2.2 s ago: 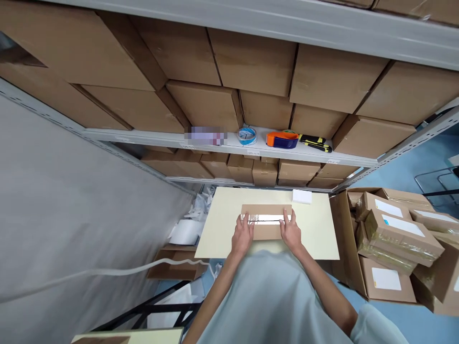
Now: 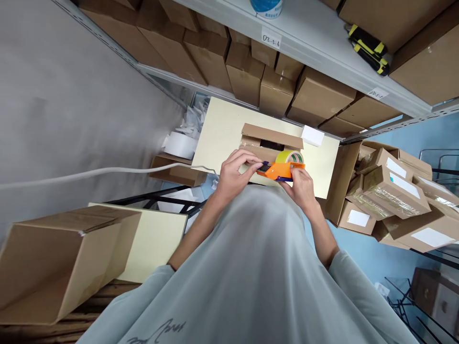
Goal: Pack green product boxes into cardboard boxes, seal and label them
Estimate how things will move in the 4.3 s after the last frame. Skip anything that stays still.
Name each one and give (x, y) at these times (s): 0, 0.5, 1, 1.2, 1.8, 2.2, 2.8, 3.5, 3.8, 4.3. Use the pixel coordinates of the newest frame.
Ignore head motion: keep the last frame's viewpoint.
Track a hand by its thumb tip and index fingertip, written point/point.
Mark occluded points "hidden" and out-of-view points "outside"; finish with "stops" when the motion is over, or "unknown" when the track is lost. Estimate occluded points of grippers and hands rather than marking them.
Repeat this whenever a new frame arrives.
orange and blue tape dispenser: (281, 168) (279, 175) (280, 143) (275, 141) (275, 137) (274, 144) (269, 145) (272, 146) (285, 149) (322, 158)
left hand: (261, 163)/(260, 162) (240, 161)/(241, 164) (227, 135)/(227, 139) (227, 136)/(228, 138) (224, 135)/(227, 137) (228, 138)/(229, 139) (237, 144)/(240, 145) (267, 166)/(251, 138) (267, 167)/(250, 139) (270, 168)/(252, 138)
right hand: (275, 180)/(284, 176) (278, 188)/(289, 180) (275, 153)/(288, 150) (271, 151)/(283, 148) (269, 143)/(283, 146) (269, 149)/(282, 150) (262, 150)/(278, 150) (263, 155)/(277, 154) (280, 157)/(292, 155) (323, 160)/(329, 155)

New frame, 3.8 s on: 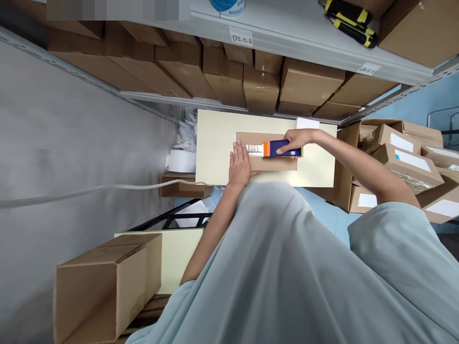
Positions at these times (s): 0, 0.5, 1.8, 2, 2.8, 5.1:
orange and blue tape dispenser: (281, 149) (322, 149) (330, 148) (323, 152) (318, 145) (287, 4)
left hand: (267, 169)/(245, 144) (270, 170)/(246, 143) (270, 168)/(246, 142) (269, 168)/(245, 143) (285, 157)/(267, 126) (249, 152)/(238, 144)
right hand: (277, 160)/(289, 154) (322, 152)/(327, 145) (326, 150)/(339, 149) (314, 159)/(326, 157) (313, 152)/(319, 148) (295, 152)/(300, 143)

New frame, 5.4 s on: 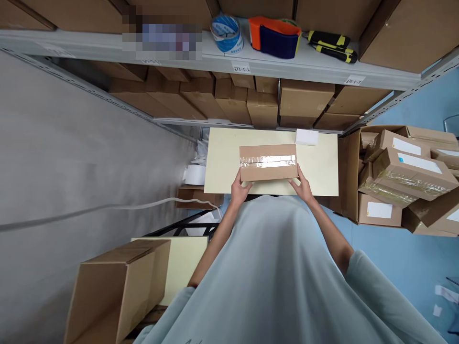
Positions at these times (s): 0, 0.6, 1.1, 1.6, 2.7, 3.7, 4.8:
small brown cardboard box: (268, 162) (274, 171) (272, 167) (269, 166) (275, 164) stops
white shipping label with yellow mark: (307, 137) (307, 137) (307, 137) (307, 137) (309, 136) (302, 127) (288, 129)
left hand: (257, 179)/(243, 166) (261, 161)/(252, 156) (258, 157)/(247, 152) (256, 159)/(248, 152) (305, 144)/(309, 139) (299, 130)/(298, 132) (282, 131)/(280, 135)
right hand: (288, 180)/(297, 162) (295, 157)/(297, 161) (297, 154)/(297, 156) (297, 153)/(297, 158) (314, 143)/(310, 145) (309, 129)/(307, 128) (295, 141)/(296, 140)

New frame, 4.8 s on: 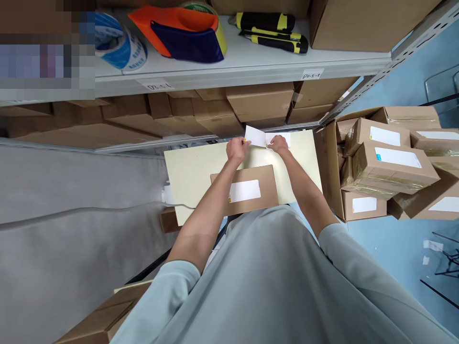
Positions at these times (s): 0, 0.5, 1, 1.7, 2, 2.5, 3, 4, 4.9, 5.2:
white shipping label with yellow mark: (256, 137) (254, 162) (251, 197) (261, 210) (262, 213) (245, 219) (214, 233) (192, 226) (176, 222) (185, 227)
right hand: (268, 147)/(270, 145) (269, 147)/(271, 145) (248, 176)/(252, 178) (255, 212)/(276, 205) (257, 216)/(278, 207) (242, 217)/(248, 205) (214, 240)/(216, 239) (197, 232)/(207, 231) (171, 233)/(184, 232) (175, 238)/(187, 236)

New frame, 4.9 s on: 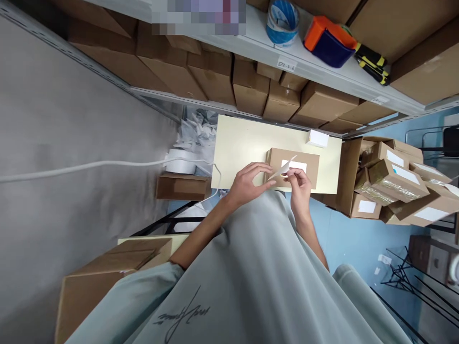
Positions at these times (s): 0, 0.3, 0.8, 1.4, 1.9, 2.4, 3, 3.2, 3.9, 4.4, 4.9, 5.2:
small brown cardboard box: (293, 169) (293, 169) (293, 169) (293, 169) (275, 163) (267, 162) stops
white shipping label with yellow mark: (284, 167) (286, 173) (278, 172) (311, 149) (303, 165) (274, 167) (269, 165) (269, 165) (267, 160) stops
left hand: (275, 180)/(271, 176) (278, 179)/(278, 180) (270, 170)/(265, 172) (284, 186)/(278, 188) (266, 166)/(261, 164) (264, 166)/(262, 168) (262, 167)/(259, 168) (261, 166)/(260, 168) (258, 161)/(260, 164) (260, 161)/(261, 163) (261, 159)/(261, 163) (262, 166)/(260, 162)
right hand: (289, 171)/(288, 175) (292, 175)/(290, 179) (289, 174)/(289, 176) (318, 152)/(318, 155) (310, 167)/(310, 169) (284, 171)/(284, 174) (278, 167)/(277, 170) (278, 165)/(277, 167) (276, 159)/(276, 163) (276, 159)/(275, 163) (276, 160)/(275, 163) (275, 167)/(278, 165)

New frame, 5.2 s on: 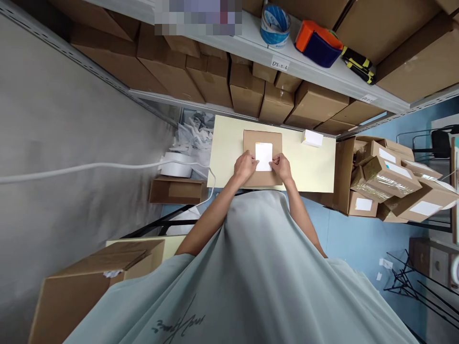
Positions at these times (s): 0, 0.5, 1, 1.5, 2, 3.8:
small brown cardboard box: (263, 158) (263, 158) (263, 158) (263, 158) (271, 158) (300, 160)
white shipping label with yellow mark: (264, 157) (263, 157) (263, 157) (262, 157) (269, 156) (284, 158)
left hand: (257, 163)/(256, 159) (262, 153)/(254, 158) (258, 153)/(254, 160) (257, 169)/(256, 159) (256, 159)/(252, 156) (281, 161)/(276, 164)
right hand: (271, 163)/(274, 161) (266, 155)/(274, 159) (270, 153)/(273, 160) (264, 168)/(269, 163) (273, 160)/(277, 162) (319, 168)/(311, 160)

